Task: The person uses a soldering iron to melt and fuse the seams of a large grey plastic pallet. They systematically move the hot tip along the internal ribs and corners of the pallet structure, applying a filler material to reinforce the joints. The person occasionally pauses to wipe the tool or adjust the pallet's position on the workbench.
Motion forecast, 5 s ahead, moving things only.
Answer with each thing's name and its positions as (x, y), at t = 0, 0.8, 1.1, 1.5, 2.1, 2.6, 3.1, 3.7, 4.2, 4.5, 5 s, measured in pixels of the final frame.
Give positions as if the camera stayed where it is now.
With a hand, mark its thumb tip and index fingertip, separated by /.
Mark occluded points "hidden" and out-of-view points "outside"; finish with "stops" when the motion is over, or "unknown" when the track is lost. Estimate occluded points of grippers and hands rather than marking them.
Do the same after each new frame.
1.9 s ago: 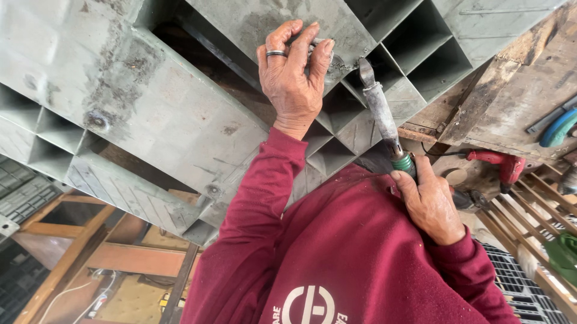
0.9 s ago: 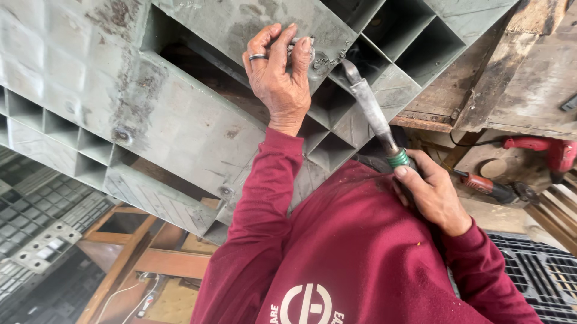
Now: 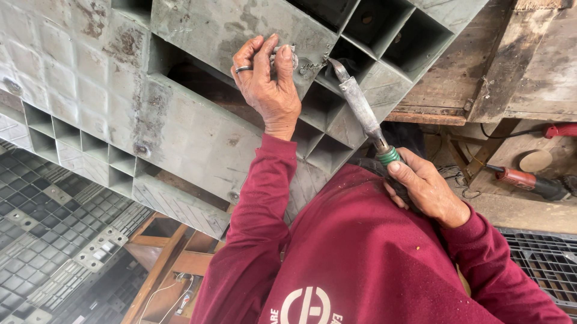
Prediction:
soldering iron with green handle: (380, 144) (381, 150) (394, 147) (393, 132) (379, 115) (385, 111) (401, 99) (424, 82) (397, 95) (398, 95) (401, 89)
small crumpled grey rag: (284, 56) (283, 56) (283, 56) (276, 56) (268, 58) (267, 57) (272, 61) (275, 61) (271, 58) stops
left hand: (289, 48)/(277, 38) (289, 50)/(277, 39) (288, 49)/(275, 39) (283, 49)/(267, 38) (271, 52)/(259, 36) (272, 51)/(260, 37) (273, 52)/(262, 41) (275, 54)/(263, 43) (276, 51)/(259, 38) stops
right hand: (393, 162)/(383, 169) (388, 180)/(387, 172) (393, 188)/(404, 165) (403, 175)/(419, 148) (389, 165)/(421, 148) (405, 144)/(424, 140) (428, 122)/(440, 118) (453, 110)/(477, 109) (420, 128)/(451, 124) (419, 122)/(446, 125) (420, 118)/(450, 119)

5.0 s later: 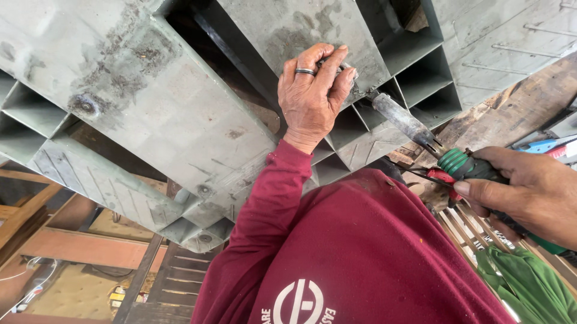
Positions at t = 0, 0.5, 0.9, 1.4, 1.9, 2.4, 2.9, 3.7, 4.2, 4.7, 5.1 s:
soldering iron with green handle: (438, 150) (438, 145) (439, 146) (437, 148) (440, 149) (446, 145) (445, 146) (438, 147) (440, 147) (449, 148) (463, 161)
right hand: (455, 182)/(468, 187) (458, 179)/(468, 177) (460, 179)/(467, 172) (458, 180)/(469, 184) (460, 178)/(468, 177) (468, 180)/(475, 169) (465, 181)/(476, 169) (461, 176)/(472, 171) (462, 178)/(472, 170) (469, 185)/(476, 176) (480, 204)/(472, 181)

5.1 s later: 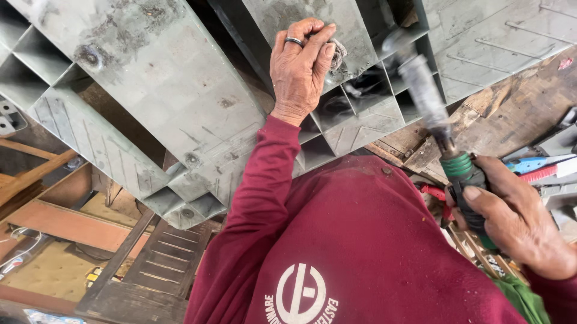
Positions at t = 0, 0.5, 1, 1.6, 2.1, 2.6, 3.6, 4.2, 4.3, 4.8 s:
soldering iron with green handle: (448, 148) (468, 143) (484, 152) (410, 153) (400, 145) (398, 143) (396, 144) (399, 146) (401, 141) (400, 150)
small crumpled grey rag: (334, 55) (357, 77) (401, 91) outside outside outside outside outside outside hidden
left hand: (336, 45)/(333, 27) (352, 88)/(355, 76) (397, 102)/(397, 99) outside outside outside outside outside outside outside/(340, 3)
right hand: (461, 191)/(456, 171) (430, 173)/(444, 153) (453, 179)/(469, 160) (403, 185)/(426, 150) (396, 181)/(418, 143) (395, 179)/(418, 140) (395, 176)/(418, 138) (394, 178)/(418, 140) (395, 178)/(419, 140) (401, 187)/(418, 142)

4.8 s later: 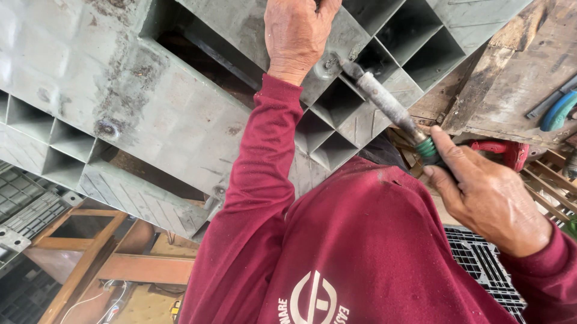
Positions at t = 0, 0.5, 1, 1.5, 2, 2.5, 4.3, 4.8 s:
soldering iron with green handle: (418, 137) (423, 127) (432, 126) (426, 130) (430, 128) (435, 132) (425, 108) (421, 111)
left hand: outside/(318, 12) outside/(318, 14) outside/(317, 11) outside/(318, 10) outside/(318, 12) outside/(318, 15) (321, 13)/(313, 24) (322, 13)/(313, 22)
right hand: (429, 174)/(435, 124) (441, 165)/(443, 114) (448, 166)/(456, 115) (442, 167)/(447, 117) (441, 165)/(451, 114) (441, 170)/(458, 123) (448, 150)/(449, 100) (438, 153)/(447, 109)

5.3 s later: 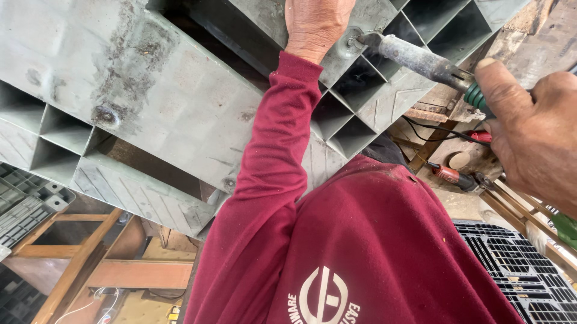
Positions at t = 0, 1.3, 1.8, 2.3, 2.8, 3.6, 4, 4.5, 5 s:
soldering iron with green handle: (463, 82) (461, 87) (463, 88) (462, 103) (446, 115) (450, 119) (446, 118) (442, 134) (459, 111)
right hand: (483, 119)/(485, 75) (488, 128)/(485, 79) (493, 124)/(488, 79) (491, 141)/(486, 94) (456, 151)/(467, 103) (460, 155)/(469, 107) (454, 153)/(465, 106) (449, 167)/(463, 123) (458, 145)/(479, 105)

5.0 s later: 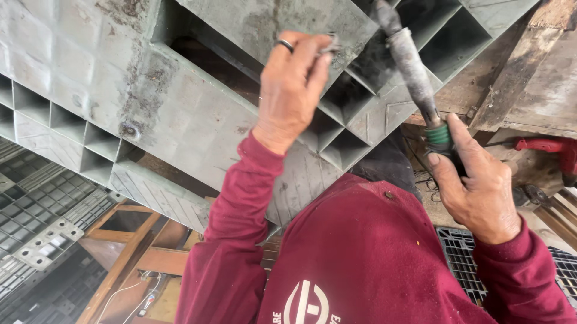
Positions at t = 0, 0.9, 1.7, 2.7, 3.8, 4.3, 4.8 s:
soldering iron with green handle: (433, 121) (411, 165) (381, 152) (389, 160) (424, 126) (428, 117) (431, 110)
small crumpled grey rag: (329, 44) (335, 59) outside outside (307, 37) hidden hidden
left hand: (326, 57)/(328, 38) (324, 71)/(323, 64) (349, 1)/outside outside outside outside outside
right hand: (433, 155)/(452, 114) (425, 196)/(405, 175) (405, 180)/(361, 167) (409, 191)/(376, 171) (433, 160)/(444, 118) (441, 151)/(446, 110) (448, 143)/(448, 101)

